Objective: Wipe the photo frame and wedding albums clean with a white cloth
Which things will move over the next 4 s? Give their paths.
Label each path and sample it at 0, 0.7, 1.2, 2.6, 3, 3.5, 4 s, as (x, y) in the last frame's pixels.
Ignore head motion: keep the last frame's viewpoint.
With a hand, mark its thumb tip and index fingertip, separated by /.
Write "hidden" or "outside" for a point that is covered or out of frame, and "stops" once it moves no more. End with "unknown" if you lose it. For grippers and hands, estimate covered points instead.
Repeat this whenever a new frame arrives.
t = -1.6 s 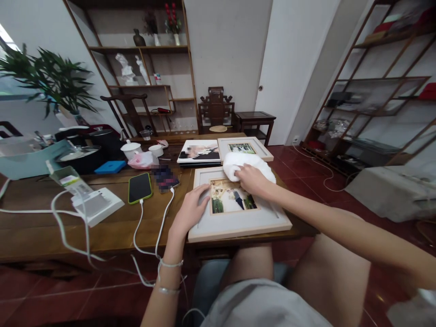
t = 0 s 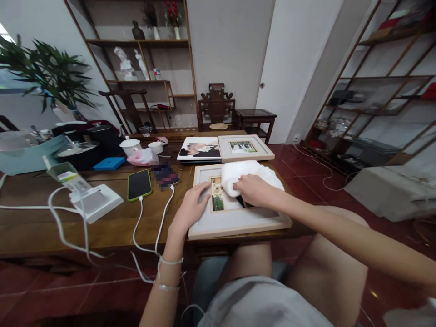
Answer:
white cloth: (249, 176) (247, 175) (246, 186) (241, 210) (244, 202) (223, 170) (243, 208)
left hand: (210, 194)/(213, 184) (209, 194)/(214, 184) (210, 194)/(213, 184) (204, 191)/(212, 183) (205, 192)/(213, 184) (198, 189)/(205, 172) (200, 188)/(206, 174)
right hand: (245, 190)/(241, 193) (244, 189)/(238, 190) (241, 199)/(238, 201) (247, 229)/(244, 236) (247, 218)/(242, 223) (215, 184)/(210, 184) (251, 231)/(245, 237)

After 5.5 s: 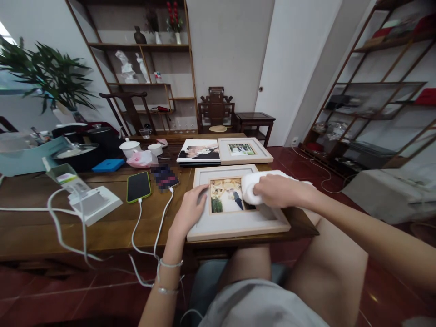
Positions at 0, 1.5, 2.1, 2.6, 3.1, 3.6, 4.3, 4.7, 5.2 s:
white cloth: (264, 185) (227, 216) (264, 156) (254, 181) (257, 179) (256, 184) (248, 166) (256, 195) (252, 183)
left hand: (206, 196)/(212, 187) (201, 187)/(204, 175) (210, 198)/(214, 185) stops
right hand: (264, 191)/(260, 196) (218, 244)/(216, 246) (271, 169)/(265, 170) (259, 195)/(254, 199) (257, 187)/(252, 189) (256, 198)/(251, 201) (249, 177)/(244, 178) (266, 212)/(260, 219) (254, 196)/(246, 199)

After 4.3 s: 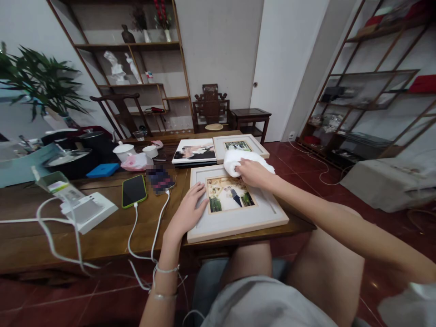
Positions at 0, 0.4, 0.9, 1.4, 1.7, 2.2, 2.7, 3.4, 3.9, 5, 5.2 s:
white cloth: (244, 163) (252, 193) (248, 180) (247, 180) (247, 211) (242, 161) (245, 209) (235, 187) (243, 182) (261, 180) (238, 157)
left hand: (210, 199)/(211, 187) (210, 198)/(210, 188) (210, 198)/(210, 188) (209, 198)/(211, 188) (208, 198)/(210, 188) (208, 198)/(209, 187) (206, 198)/(208, 185) (207, 197)/(209, 186) (201, 193)/(207, 182) (208, 199)/(210, 188) (208, 198)/(210, 186)
right hand: (245, 174)/(240, 175) (263, 209)/(257, 216) (250, 193)/(243, 196) (248, 190)/(243, 194) (265, 220)/(255, 228) (242, 171)/(237, 171) (247, 228)/(244, 233) (228, 201)/(226, 202) (237, 193)/(230, 193) (275, 192)/(268, 194) (243, 171)/(237, 171)

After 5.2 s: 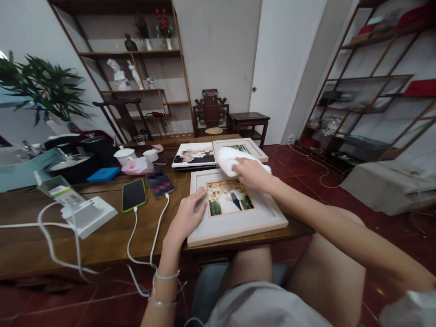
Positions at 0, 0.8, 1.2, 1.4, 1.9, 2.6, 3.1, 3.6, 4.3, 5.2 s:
white cloth: (237, 161) (256, 175) (268, 183) (270, 164) (259, 212) (267, 203) (227, 206) (266, 181) (257, 210) (246, 190)
left hand: (207, 202)/(209, 190) (205, 202)/(207, 188) (205, 202)/(208, 189) (204, 202)/(208, 189) (203, 202)/(208, 189) (202, 200)/(208, 189) (197, 194)/(203, 183) (206, 201)/(211, 190) stops
right hand: (242, 174)/(236, 174) (260, 182)/(257, 187) (286, 190)/(282, 196) (275, 177)/(270, 181) (248, 226)/(248, 232) (268, 215)/(266, 223) (224, 232)/(222, 234) (278, 193)/(272, 195) (265, 228)/(261, 235) (258, 204)/(250, 211)

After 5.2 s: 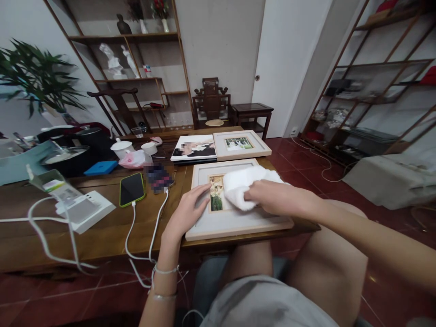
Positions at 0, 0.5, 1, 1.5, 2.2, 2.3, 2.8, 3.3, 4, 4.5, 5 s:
white cloth: (249, 185) (246, 166) (247, 184) (248, 190) (251, 202) (248, 219) (248, 161) (254, 220) (249, 164) (239, 216) (232, 166)
right hand: (261, 200)/(253, 207) (251, 174)/(246, 179) (253, 196)/(245, 203) (250, 207)/(242, 208) (260, 218)/(252, 226) (268, 237)/(263, 247) (245, 171)/(238, 170) (239, 249)/(237, 249) (244, 176)/(238, 178) (247, 242)/(241, 247) (236, 177)/(228, 180)

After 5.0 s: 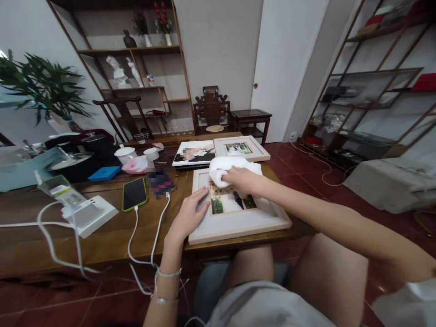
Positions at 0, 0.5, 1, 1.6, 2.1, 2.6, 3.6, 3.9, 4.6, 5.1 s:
white cloth: (232, 171) (238, 228) (217, 155) (251, 165) (219, 179) (256, 204) (263, 203) (261, 149) (258, 207) (247, 173)
left hand: (211, 201)/(212, 190) (211, 202)/(213, 190) (211, 201)/(213, 189) (210, 202)/(213, 190) (199, 191)/(200, 175) (209, 199)/(212, 189) (213, 203)/(216, 194) (213, 203)/(216, 193) (213, 203)/(218, 196) (213, 203)/(217, 198)
right hand: (236, 182)/(229, 184) (268, 235)/(255, 249) (226, 165)/(220, 165) (251, 174)/(248, 177) (214, 193)/(212, 196) (271, 223)/(267, 229) (289, 216)/(281, 228) (275, 164)/(267, 164) (269, 227)/(259, 230) (244, 185)/(235, 183)

